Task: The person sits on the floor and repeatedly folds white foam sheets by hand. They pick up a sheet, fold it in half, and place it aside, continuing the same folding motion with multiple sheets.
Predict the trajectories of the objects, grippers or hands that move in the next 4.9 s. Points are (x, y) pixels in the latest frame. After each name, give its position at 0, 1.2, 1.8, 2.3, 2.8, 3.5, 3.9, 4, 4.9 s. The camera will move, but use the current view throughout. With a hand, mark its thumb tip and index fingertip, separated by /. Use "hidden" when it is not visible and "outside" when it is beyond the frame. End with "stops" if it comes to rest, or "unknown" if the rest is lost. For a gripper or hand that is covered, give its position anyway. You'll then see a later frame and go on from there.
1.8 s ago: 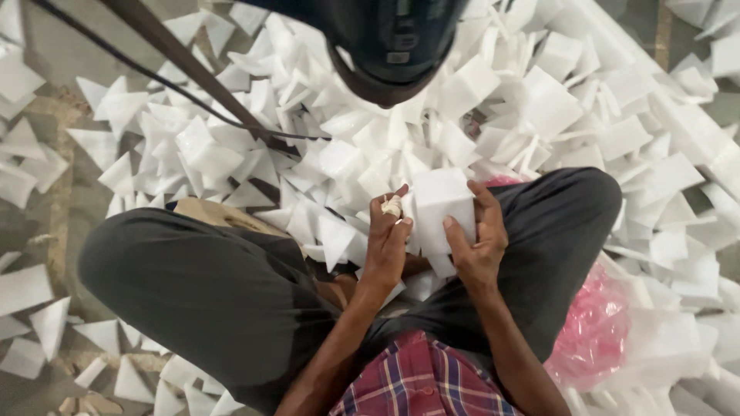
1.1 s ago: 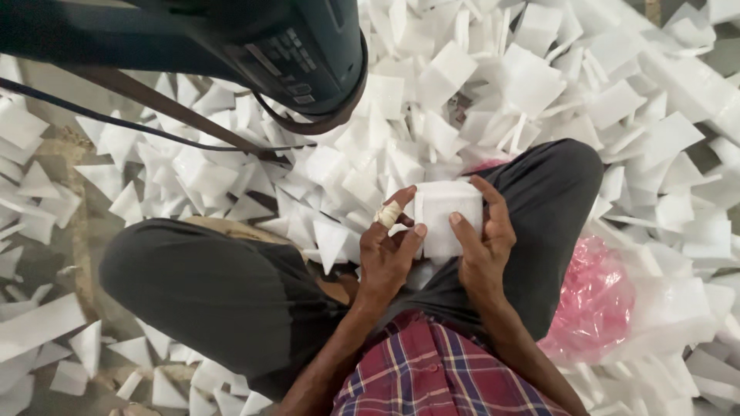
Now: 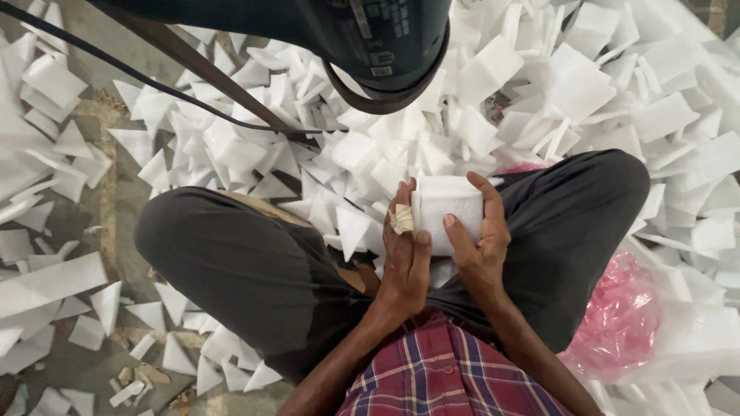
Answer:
white folded foam corner piece: (447, 214) (438, 199) (431, 154) (451, 201) (455, 205) (463, 203) (440, 225) (435, 234) (447, 191)
left hand: (420, 231)/(406, 187) (344, 223)/(396, 168) (379, 162)/(391, 122) (417, 202)/(413, 161) (360, 222)/(411, 157) (420, 234)/(424, 187) (404, 224)/(399, 206) (400, 221)/(392, 209) (401, 161)/(402, 149)
right hand: (450, 217)/(470, 176) (441, 194)/(455, 151) (426, 151)/(446, 109) (446, 198)/(463, 163) (464, 223)/(477, 165) (471, 220)/(496, 160) (489, 223)/(449, 189) (462, 260)/(456, 203) (454, 156)/(444, 145)

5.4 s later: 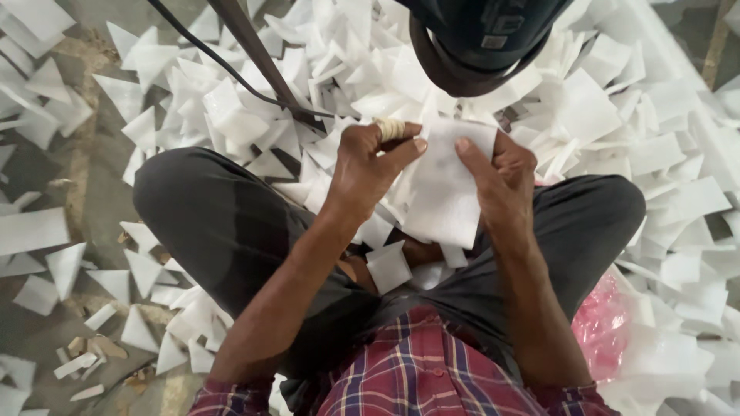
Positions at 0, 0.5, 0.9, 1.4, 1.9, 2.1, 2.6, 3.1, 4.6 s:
white folded foam corner piece: (447, 183) (458, 238) (452, 251) (440, 250) (473, 241) (474, 241) (463, 243) (464, 244) (489, 117)
left hand: (423, 145)/(420, 134) (435, 204)/(437, 193) (424, 222)/(423, 206) (409, 216)/(411, 202) (437, 246)/(423, 206) (451, 242)/(441, 200) (440, 238)/(435, 200) (436, 240)/(434, 201) (442, 115)/(450, 76)
right hand: (461, 145)/(454, 137) (470, 206)/(462, 200) (472, 219)/(459, 207) (458, 335)/(479, 258) (489, 231)/(492, 219) (477, 236)/(490, 210) (460, 239)/(477, 213) (460, 238)/(470, 213) (483, 101)/(486, 61)

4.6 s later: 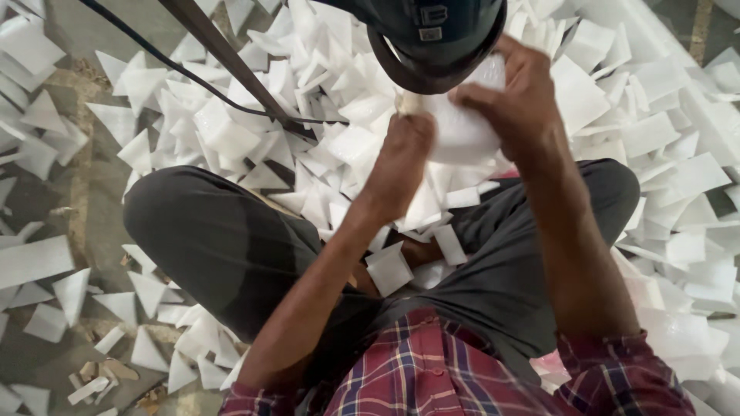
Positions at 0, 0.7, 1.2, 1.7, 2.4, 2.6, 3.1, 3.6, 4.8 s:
white folded foam corner piece: (465, 116) (461, 226) (457, 239) (451, 230) (464, 107) (470, 91) (425, 174) (432, 185) (450, 177)
left hand: (415, 118)/(424, 77) (468, 258)/(439, 190) (467, 269)/(436, 207) (453, 267)/(422, 197) (441, 210)/(401, 139) (437, 201)/(397, 125) (396, 222)/(401, 197) (407, 233)/(407, 222) outside
right hand: (457, 100)/(457, 60) (457, 215)/(460, 196) (451, 227)/(453, 210) (463, 222)/(455, 189) (470, 155)/(454, 152) (473, 135)/(455, 136) (437, 215)/(435, 205) (440, 224)/(442, 212) (468, 225)/(455, 211)

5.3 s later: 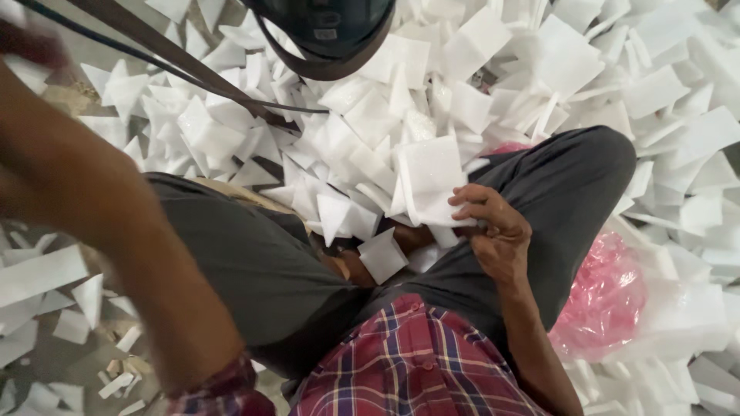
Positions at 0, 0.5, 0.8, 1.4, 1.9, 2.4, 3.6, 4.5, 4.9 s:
white folded foam corner piece: (430, 180) (398, 117) (436, 178) (468, 243) (463, 240) (460, 234) (379, 155) (425, 223) hidden
left hand: (68, 73)/(45, 49) (300, 125)/(296, 104) (407, 182)/(411, 161) (445, 223)/(449, 203) (444, 221)/(450, 206) (444, 217)/(456, 201) (323, 143)/(345, 138) (402, 167)/(416, 185) (377, 162)/(393, 171)
right hand: (466, 231)/(457, 214) (424, 168)/(416, 157) (458, 226)/(458, 219) (504, 227)/(517, 196) (495, 229)/(503, 204) (492, 225)/(500, 202) (420, 136)/(422, 116) (451, 198)/(451, 178) (533, 113)/(537, 81)

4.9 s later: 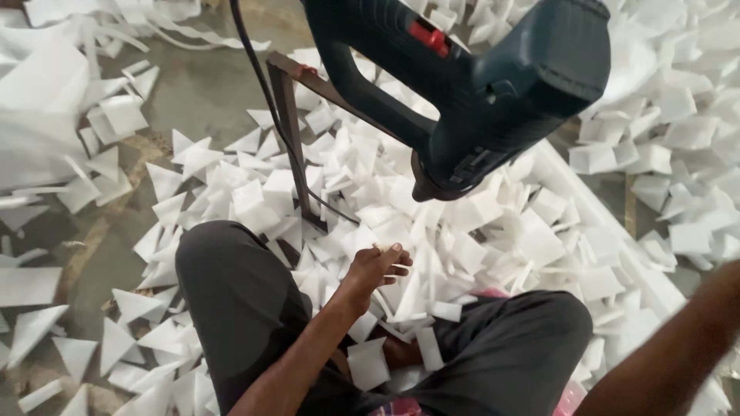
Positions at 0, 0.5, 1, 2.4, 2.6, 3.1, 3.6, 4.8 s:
white folded foam sheet: hidden hidden hidden (493, 245) (493, 245) (477, 243) (457, 257) (463, 242)
left hand: (396, 246)/(405, 258) (408, 243)/(416, 253) (424, 260)/(432, 274) (407, 266)/(401, 268) (405, 269)/(388, 258) (414, 292)/(394, 277) (447, 292)/(424, 246) (405, 257)/(405, 257)
right hand: (527, 231)/(530, 211) (481, 227)/(506, 187) (464, 235)/(516, 170) (537, 171)/(556, 140) (508, 212)/(532, 189) (475, 243)/(484, 221) (463, 254)/(451, 237) (478, 230)/(469, 222)

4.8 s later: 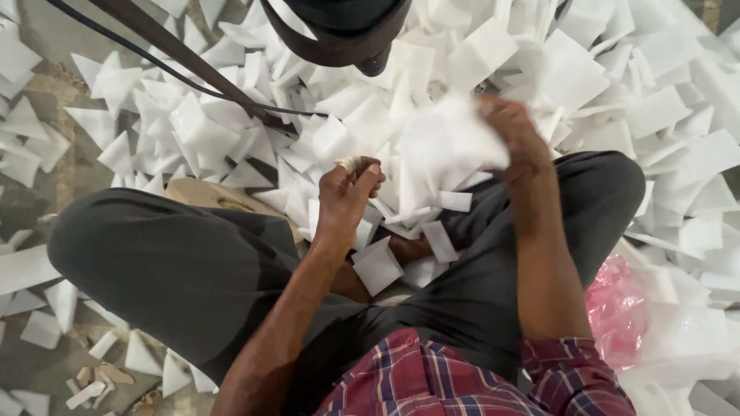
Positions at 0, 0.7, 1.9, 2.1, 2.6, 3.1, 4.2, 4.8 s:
white folded foam sheet: (453, 139) (552, 86) (491, 132) (477, 134) (477, 185) (461, 190) (454, 194) (444, 196)
white foam triangle: hidden hidden (436, 216) (425, 214) (394, 192) (411, 206) (420, 196) (412, 197)
left hand: (380, 171)/(383, 170) (449, 202)/(450, 176) (416, 209)/(429, 201) (420, 208)/(410, 183) (406, 197)/(389, 188) (415, 214)/(423, 179) (426, 196)/(417, 169) (416, 198)/(404, 161)
right hand: (474, 119)/(463, 110) (555, 107)/(574, 54) (507, 129)/(506, 94) (496, 135)/(504, 99) (493, 174)/(497, 156) (472, 199)/(487, 163) (459, 199)/(473, 160) (437, 208)/(455, 163)

